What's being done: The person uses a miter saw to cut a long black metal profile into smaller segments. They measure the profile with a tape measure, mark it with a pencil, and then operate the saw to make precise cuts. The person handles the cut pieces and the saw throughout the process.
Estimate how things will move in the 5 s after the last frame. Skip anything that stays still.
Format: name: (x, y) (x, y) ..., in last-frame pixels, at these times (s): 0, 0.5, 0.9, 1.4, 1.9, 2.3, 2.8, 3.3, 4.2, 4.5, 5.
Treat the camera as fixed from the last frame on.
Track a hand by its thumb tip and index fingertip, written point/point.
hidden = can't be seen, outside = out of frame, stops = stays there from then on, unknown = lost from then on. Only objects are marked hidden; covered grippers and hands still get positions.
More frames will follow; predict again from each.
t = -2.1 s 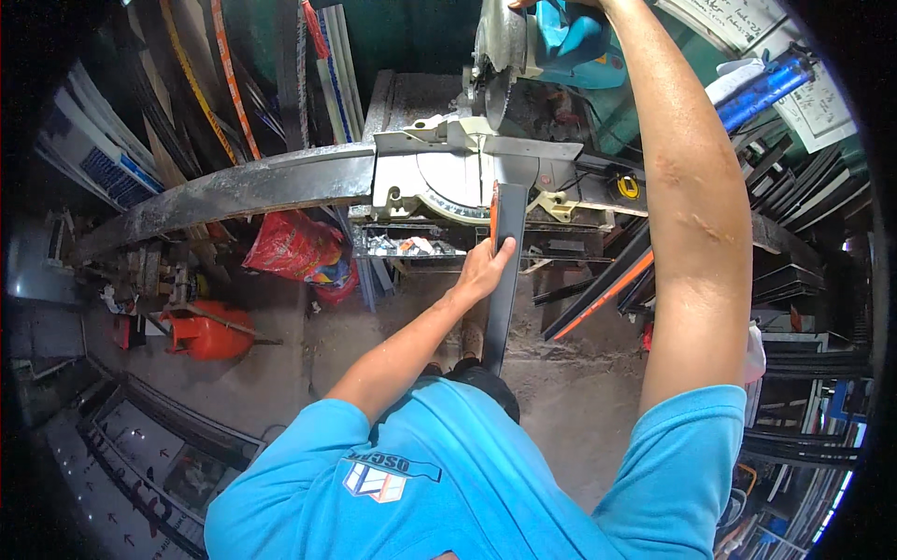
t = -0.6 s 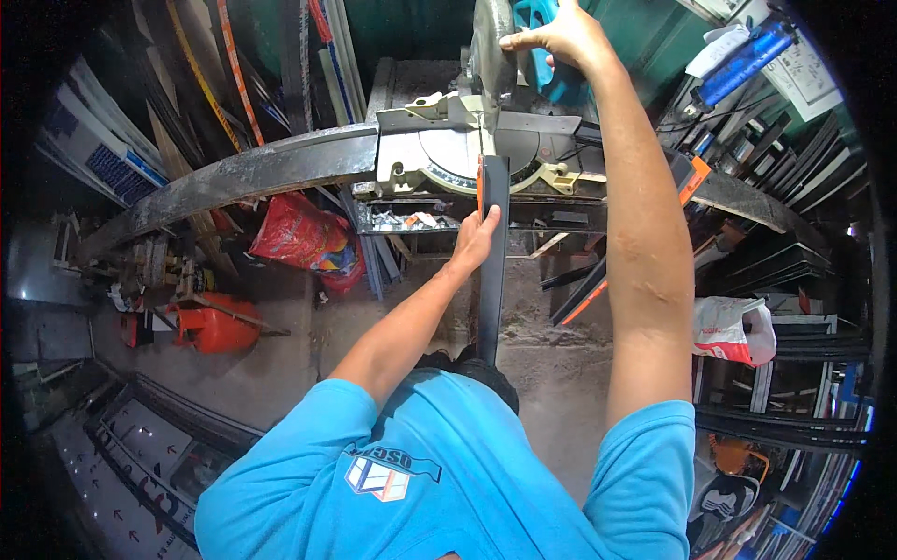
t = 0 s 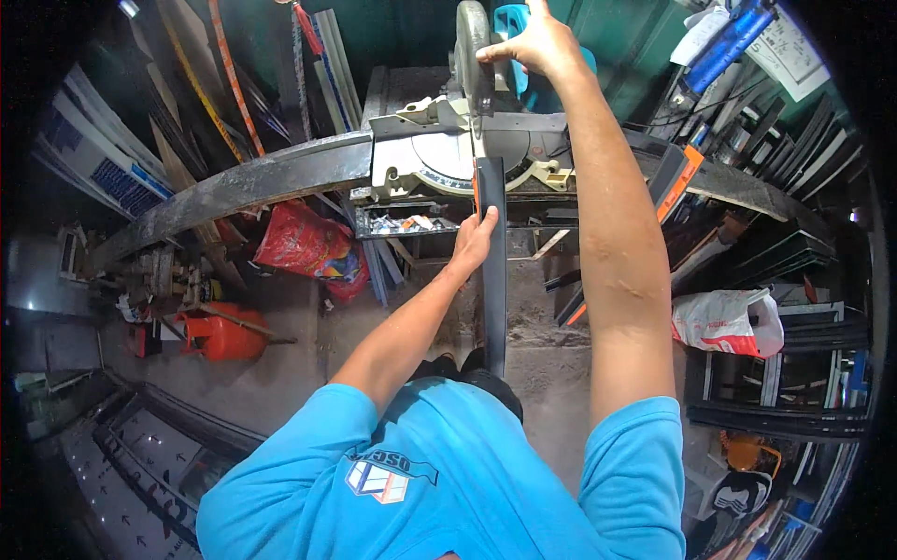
miter saw with teal handle: (499, 59) (500, 69) (499, 71) (500, 75) (500, 76) (501, 79) (502, 81) stops
right hand: (482, 54)/(533, 5) (484, 72)/(535, 16) (485, 76)/(534, 18) (481, 84)/(533, 24) (482, 85)/(534, 26) (481, 88)/(536, 29) (483, 92)/(538, 32) (481, 93)/(537, 32) (482, 100)/(540, 40) (482, 102)/(539, 42) (482, 106)/(540, 47)

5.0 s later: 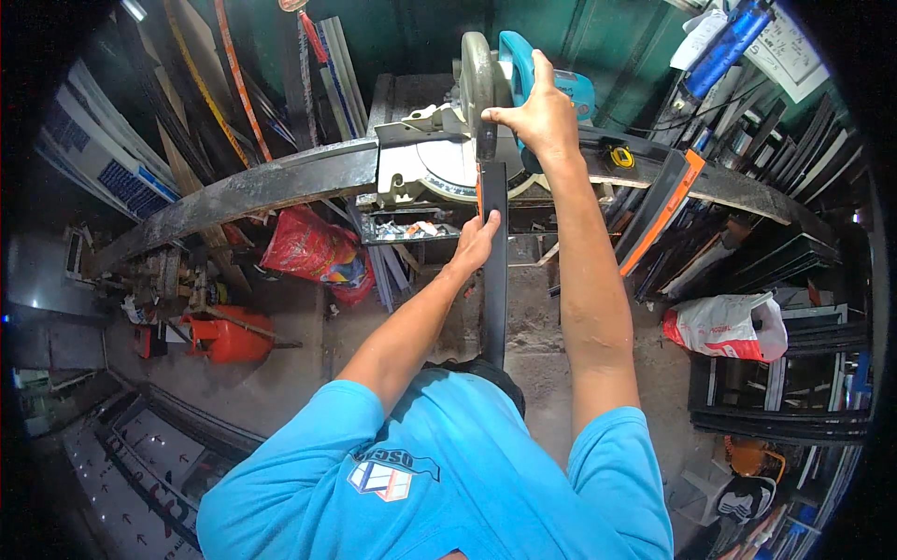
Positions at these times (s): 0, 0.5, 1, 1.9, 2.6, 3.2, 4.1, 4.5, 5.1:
right hand: (485, 115)/(540, 56) (487, 117)/(540, 56) (487, 120)/(541, 59) (485, 125)/(541, 65) (485, 126)/(537, 67) stops

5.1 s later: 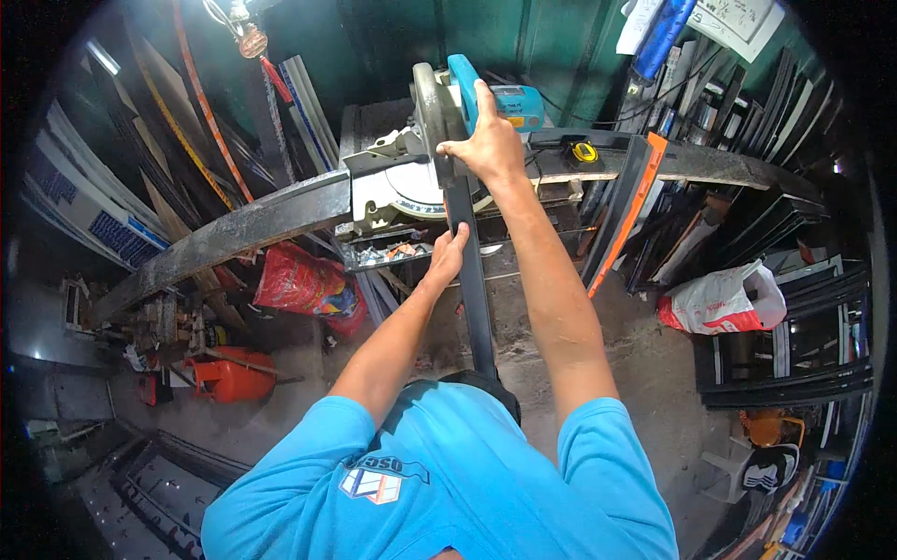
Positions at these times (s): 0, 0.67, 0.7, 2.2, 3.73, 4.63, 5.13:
black metal profile: (472, 273) (476, 281) (477, 285) (435, 307) (485, 272) (478, 270) (473, 268)
miter saw with teal handle: (453, 120) (460, 89) (461, 87) (461, 80) (449, 61) (445, 50) (447, 52)
left hand: (463, 221)/(467, 241) (477, 247)/(472, 255) (482, 254)/(474, 261) (339, 306)/(368, 298) (470, 223)/(472, 228) (465, 221)/(464, 227) (462, 218)/(465, 224)
right hand: (441, 150)/(485, 84) (436, 93)/(476, 31) (441, 90)/(480, 30) (484, 319)/(485, 315) (436, 92)/(412, 24) (416, 42)/(455, 11) unknown

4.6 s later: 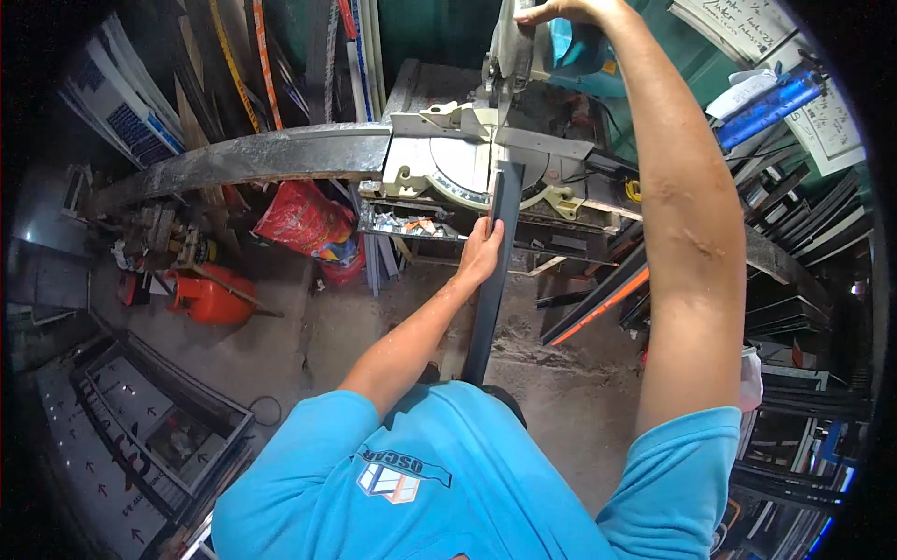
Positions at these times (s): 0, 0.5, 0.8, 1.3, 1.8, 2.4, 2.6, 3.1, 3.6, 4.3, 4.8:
miter saw with teal handle: (538, 39) (539, 42) (540, 43) (541, 46) (548, 52) (538, 62) (534, 64) (534, 72) (533, 76) stops

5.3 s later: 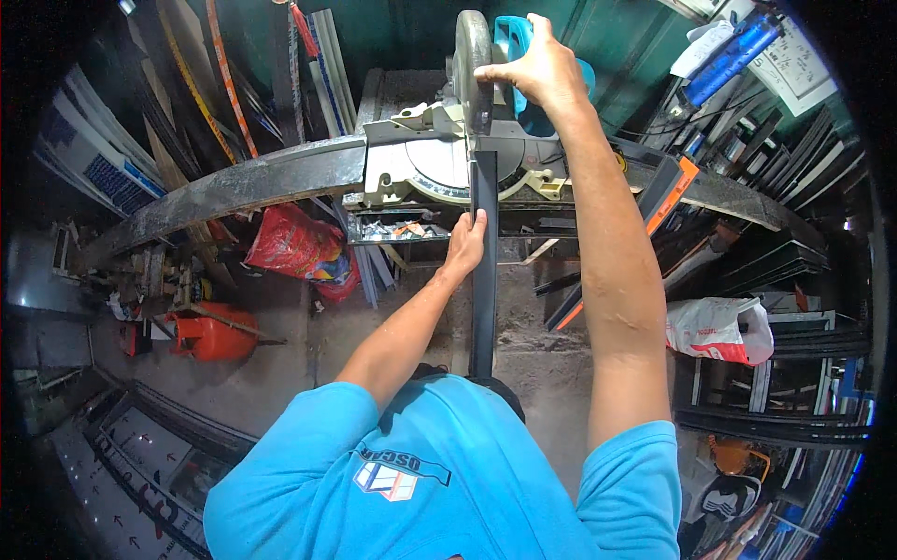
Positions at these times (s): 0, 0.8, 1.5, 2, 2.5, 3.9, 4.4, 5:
black metal profile: (485, 259) (485, 259) (485, 259) (485, 259) (485, 260) (342, 300) (335, 211) (358, 169)
miter saw with teal handle: (496, 74) (497, 79) (497, 84) (499, 86) (498, 77) (498, 49) stops
left hand: (481, 208)/(476, 228) (480, 209)/(475, 229) (480, 209)/(475, 228) (480, 209)/(475, 227) (482, 209)/(476, 227) (341, 266)/(346, 271) (382, 195)/(367, 194) (410, 164)/(396, 166)
right hand: (480, 76)/(536, 18) (477, 87)/(534, 30) (479, 93)/(534, 35) (475, 97)/(535, 39) (476, 84)/(536, 26) (439, 203)/(433, 186) (531, 232)/(537, 218) (485, 270)/(490, 257)

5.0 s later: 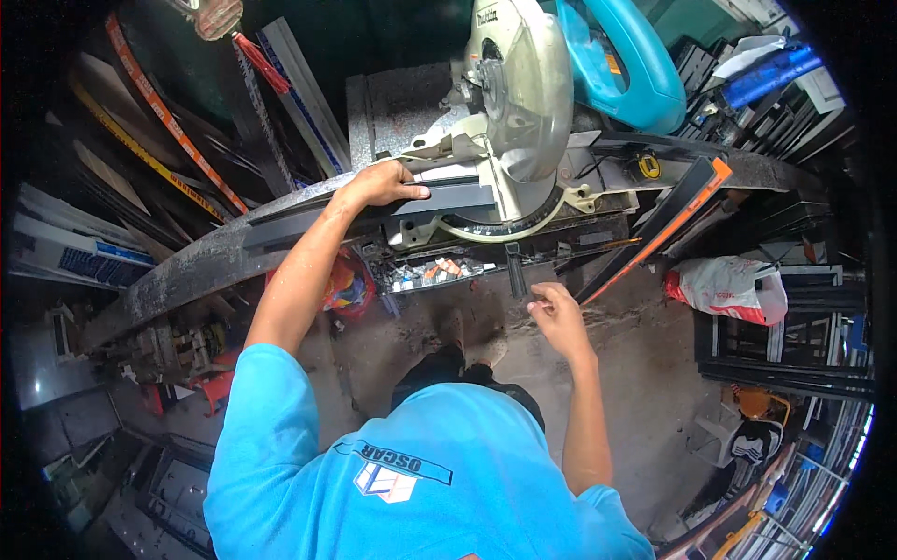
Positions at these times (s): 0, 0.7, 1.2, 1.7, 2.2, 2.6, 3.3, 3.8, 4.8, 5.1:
miter saw with teal handle: (555, 81) (555, 81) (555, 81) (551, 66) (542, 69) (551, 63) (553, 104) (551, 122) stops
left hand: (428, 196)/(408, 194) (432, 177)/(415, 169) (432, 188)/(425, 169) stops
right hand: (533, 305)/(534, 288) (546, 306)/(547, 286) (538, 175)/(574, 143) (544, 47)/(545, 16) (546, 55)/outside (550, 35)/outside (559, 92)/(614, 33) (559, 132)/(622, 69) stops

